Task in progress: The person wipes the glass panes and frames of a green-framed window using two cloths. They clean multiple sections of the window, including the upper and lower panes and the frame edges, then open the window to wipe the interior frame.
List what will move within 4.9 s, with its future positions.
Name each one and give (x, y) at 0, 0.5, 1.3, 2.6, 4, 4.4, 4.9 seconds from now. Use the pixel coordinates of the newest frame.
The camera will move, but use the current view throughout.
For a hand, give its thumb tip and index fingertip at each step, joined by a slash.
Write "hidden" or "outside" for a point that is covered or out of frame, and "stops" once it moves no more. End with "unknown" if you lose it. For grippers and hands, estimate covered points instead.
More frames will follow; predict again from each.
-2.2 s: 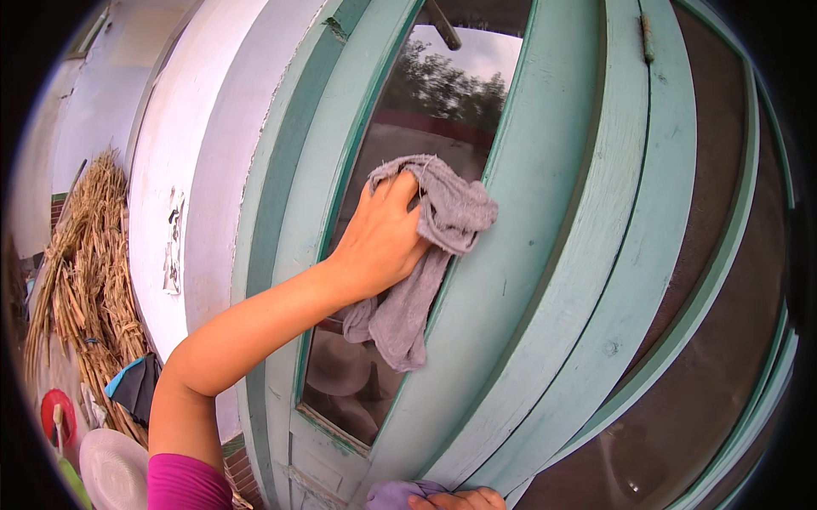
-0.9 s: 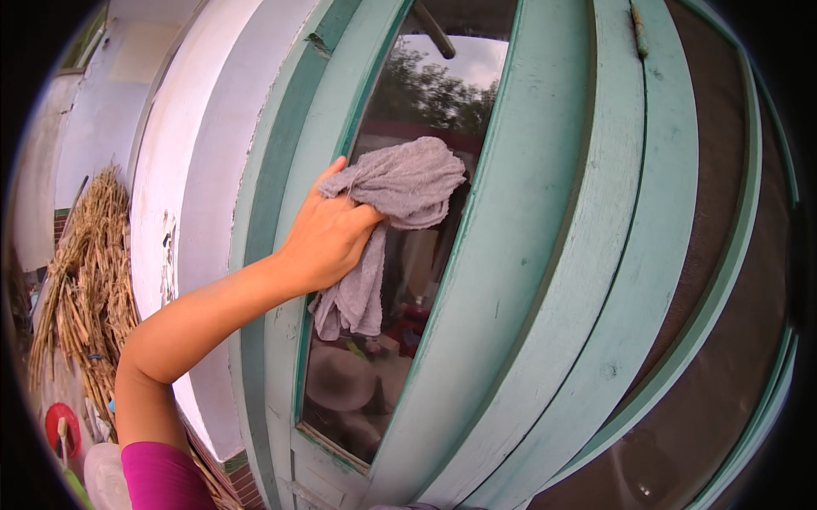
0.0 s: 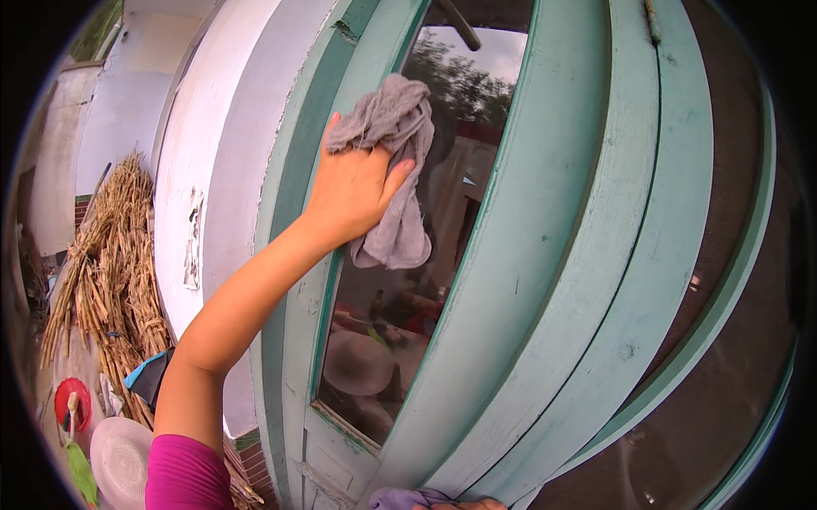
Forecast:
gray terry cloth: (393, 166) (333, 355) (447, 4) (349, 450) (325, 375) (322, 426) (316, 483)
lavender cloth: (406, 499) (405, 497) hidden (408, 508) (423, 503) (397, 506) (470, 192)
left hand: (401, 167)/(394, 125) (351, 376)/(347, 330) outside (322, 462)/(329, 454) (333, 289)/(343, 272) (305, 425)/(305, 423) (301, 476)/(307, 476)
right hand: outside/(430, 509) outside/(427, 505) outside/(434, 495) outside/(421, 499) (445, 506)/(441, 489) (427, 509)/(400, 498) (457, 124)/(456, 88)

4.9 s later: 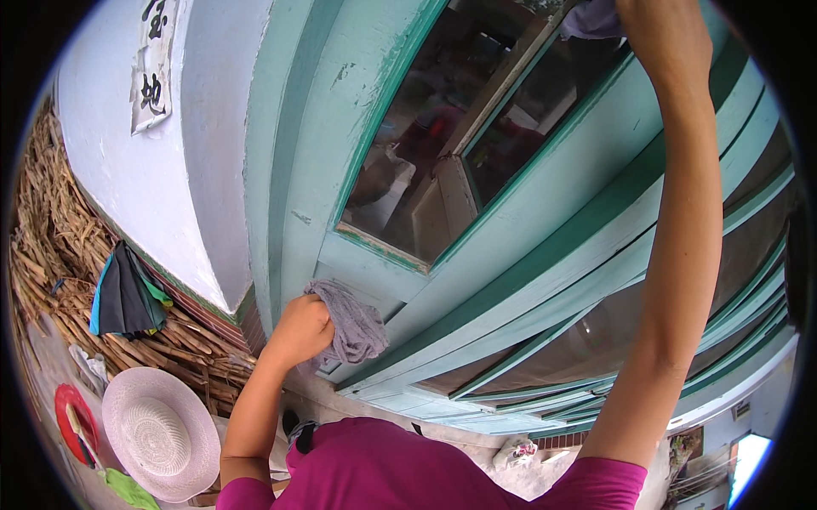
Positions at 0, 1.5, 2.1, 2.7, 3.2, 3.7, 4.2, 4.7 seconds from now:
gray terry cloth: (349, 323) (315, 335) (319, 335) (336, 361) (333, 362) (328, 359) (319, 333) (313, 248)
lavender cloth: (591, 19) (450, 88) (391, 235) (419, 231) (556, 53) (557, 63) (485, 184) hidden
left hand: (331, 320)/(335, 318) (327, 334)/(310, 337) (336, 329)/(325, 335) (366, 352)/(325, 359) (353, 353)/(331, 362) (342, 343)/(320, 352) (331, 308)/(325, 314) (334, 261)/(322, 260)
right hand: outside (455, 113)/(438, 91) (374, 252)/(368, 233) (413, 246)/(403, 236) (540, 77)/(553, 53) (572, 85)/(573, 56) (504, 189)/(510, 169) unknown

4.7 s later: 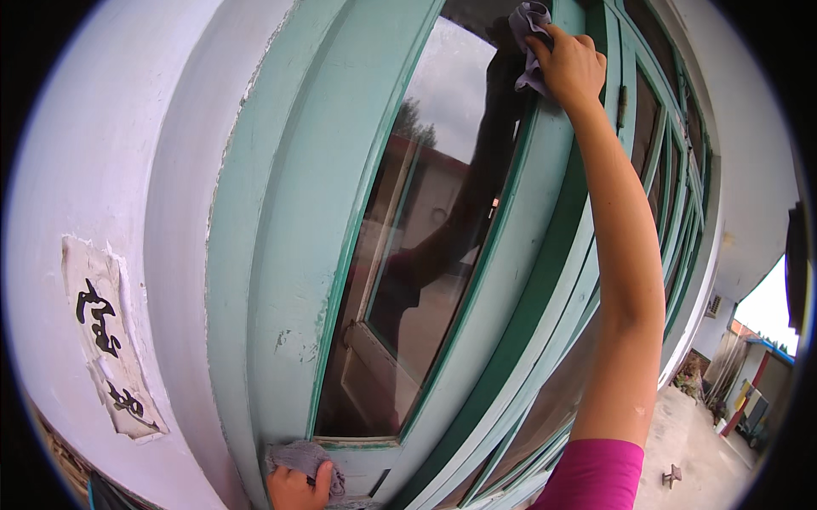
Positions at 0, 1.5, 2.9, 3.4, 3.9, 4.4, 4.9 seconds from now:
gray terry cloth: (304, 462) (302, 449) (293, 447) stops
lavender cloth: (531, 38) outside (457, 50) (479, 25) outside (522, 22) (460, 150)
left hand: (328, 466)/(316, 467) (329, 450)/(310, 463) (323, 450)/(303, 461) stops
right hand: (533, 41)/(546, 28) (522, 2)/outside (499, 59)/(467, 35) (518, 55)/(492, 33) (543, 23)/outside (543, 54)/(528, 27) (505, 170)/(488, 147)

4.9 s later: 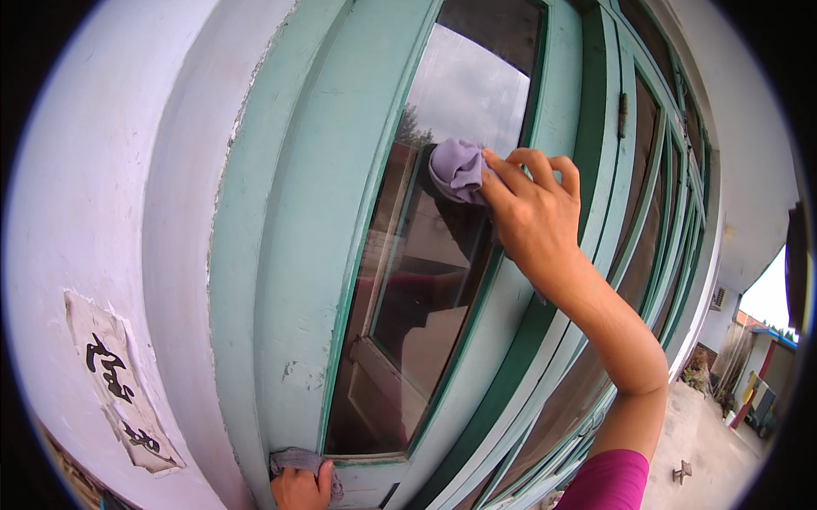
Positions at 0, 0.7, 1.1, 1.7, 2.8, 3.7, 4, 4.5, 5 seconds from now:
lavender cloth: (460, 171) (446, 128) (438, 104) (524, 35) (556, 14) (515, 23) (505, 44) (513, 34) (503, 37)
right hand: (505, 190)/(488, 168) outside (474, 136)/(449, 110) (533, 2)/outside (535, 18)/(530, 4) (514, 40)/(507, 13) (510, 67)/(500, 35) (513, 47)/(509, 21) outside

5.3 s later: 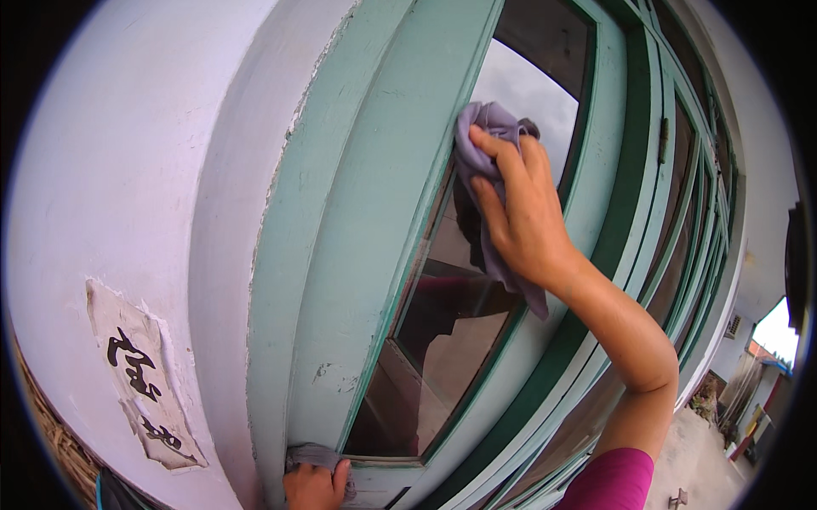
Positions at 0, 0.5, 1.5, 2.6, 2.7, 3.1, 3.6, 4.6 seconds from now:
gray terry cloth: (317, 459) (325, 460) (322, 468) (319, 462) (318, 459) (325, 460) (326, 468) (350, 498)
lavender cloth: (490, 150) (582, 37) (588, 83) (499, 93) (458, 207) (549, 3) (493, 117) (565, 152)
left hand: (347, 466)/(325, 477) (349, 464)/(327, 477) (347, 471)/(326, 483) (346, 464)/(323, 476) (348, 463)/(325, 475) (354, 463)/(331, 474) (354, 474)/(332, 485) (377, 499)/(355, 506)
right hand: (486, 182)/(481, 135) (575, 36)/(578, 26) (578, 51)/(583, 38) (499, 116)/(497, 81) (484, 214)/(471, 180) (554, 10)/outside (502, 131)/(495, 92) (564, 108)/(577, 92)

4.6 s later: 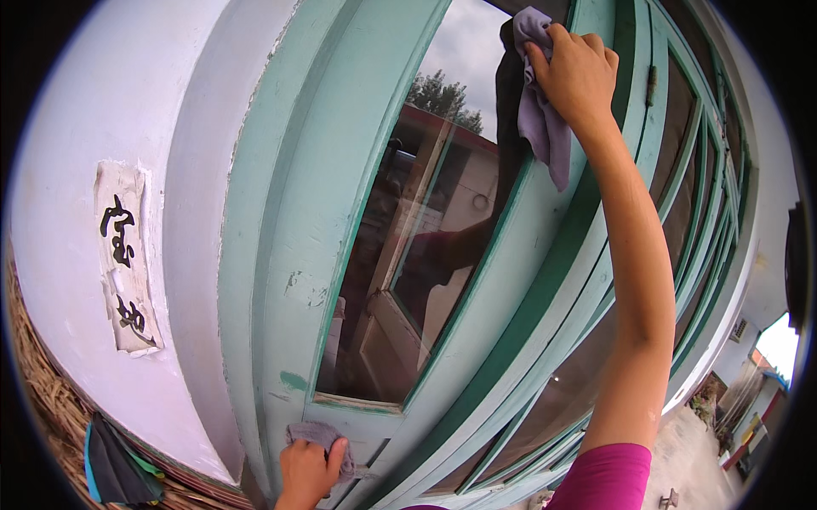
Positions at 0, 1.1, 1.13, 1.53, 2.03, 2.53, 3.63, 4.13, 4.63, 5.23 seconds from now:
gray terry cloth: (319, 441) (341, 481) (342, 486) outside outside (437, 493) (489, 442) (506, 434) (507, 426) hidden
lavender cloth: (539, 89) (512, 175) (499, 190) (389, 445) (405, 471) (334, 381) (379, 285) (350, 338) (331, 374) outside
left hand: (346, 444)/(325, 451) (361, 472)/(339, 481) (362, 474)/(338, 482) (404, 494)/(367, 505) (418, 467)/(419, 468) (381, 419)/(330, 397) (396, 309)/(355, 263) outside (336, 401)/(334, 369) outside
right hand: (534, 48)/(548, 34) (505, 124)/(522, 109) (493, 145)/(510, 131) (388, 442)/(398, 424) (417, 504)/(439, 441) (447, 484)/(434, 461) (519, 447)/(508, 435) (539, 441)/(523, 425) (539, 433)/(520, 418) (540, 433)/(527, 419)

